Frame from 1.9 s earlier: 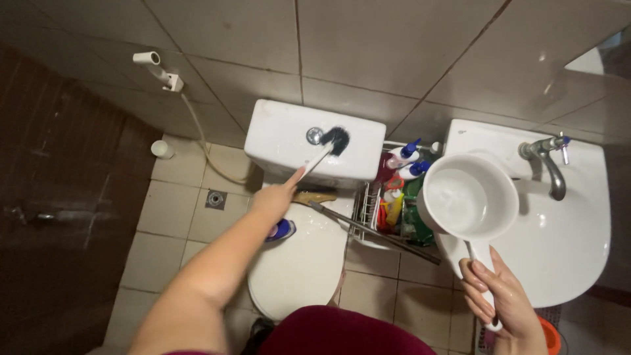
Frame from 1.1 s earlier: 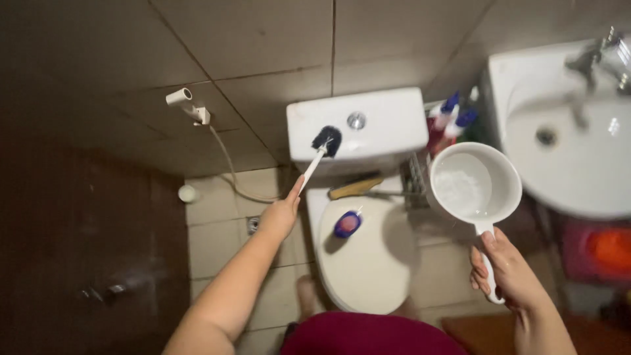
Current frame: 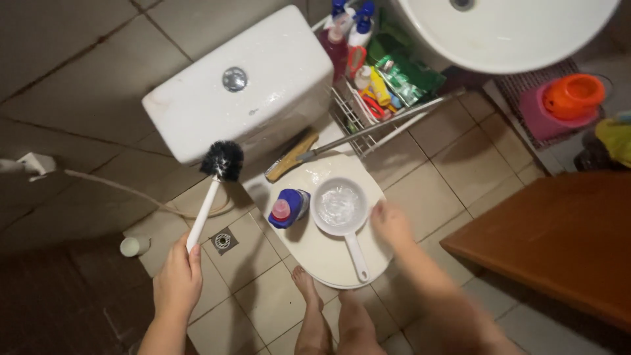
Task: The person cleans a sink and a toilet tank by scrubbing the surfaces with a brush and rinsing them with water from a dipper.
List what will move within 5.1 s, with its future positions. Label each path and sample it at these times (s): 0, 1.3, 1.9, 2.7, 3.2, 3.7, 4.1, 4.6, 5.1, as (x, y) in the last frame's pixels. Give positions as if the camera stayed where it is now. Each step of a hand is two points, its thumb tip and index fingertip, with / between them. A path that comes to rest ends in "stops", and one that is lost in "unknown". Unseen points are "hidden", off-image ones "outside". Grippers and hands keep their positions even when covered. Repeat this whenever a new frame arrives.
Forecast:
toilet brush with white handle and black bristles: (208, 201) (206, 224) (264, 147) (264, 176) (268, 158) (275, 165) (297, 135) (271, 166) (246, 166)
white plastic water dipper: (342, 214) (342, 214) (342, 214) (342, 214) (342, 214) (344, 211) (341, 187) stops
yellow floor squeegee with metal pole: (360, 133) (462, 249) (398, 245) (376, 275) hidden hidden hidden hidden hidden
left hand: (196, 247)/(190, 235) (191, 270)/(188, 254) (231, 182)/(256, 157) (249, 192)/(268, 166) (248, 187)/(261, 163) (263, 174)/(278, 151) (274, 163)/(292, 138) (266, 176)/(273, 154) (226, 203)/(232, 178)
right hand: (372, 211)/(376, 210) (478, 278)/(485, 264) (384, 209)/(382, 208) (371, 174)/(370, 167) (310, 232)/(318, 192) (353, 226)/(347, 243) (351, 197)/(347, 214) stops

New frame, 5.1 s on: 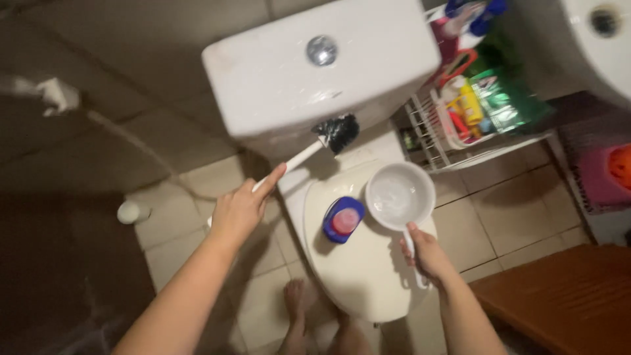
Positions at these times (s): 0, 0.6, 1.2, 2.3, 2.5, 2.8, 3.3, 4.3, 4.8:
toilet brush with white handle and black bristles: (296, 161) (263, 176) (294, 161) (216, 188) (278, 160) (164, 169) (206, 152) (207, 131) (177, 186)
white plastic water dipper: (401, 205) (408, 205) (399, 204) (396, 203) (403, 204) (400, 201) (395, 202) (412, 148) (429, 97)
left hand: (261, 201)/(277, 172) (236, 205)/(256, 178) (261, 192)/(285, 162) (182, 224)/(206, 192) (241, 195)/(263, 166) (139, 220)/(144, 188) (207, 204)/(195, 173) (217, 163)/(212, 142) (182, 187)/(165, 160)

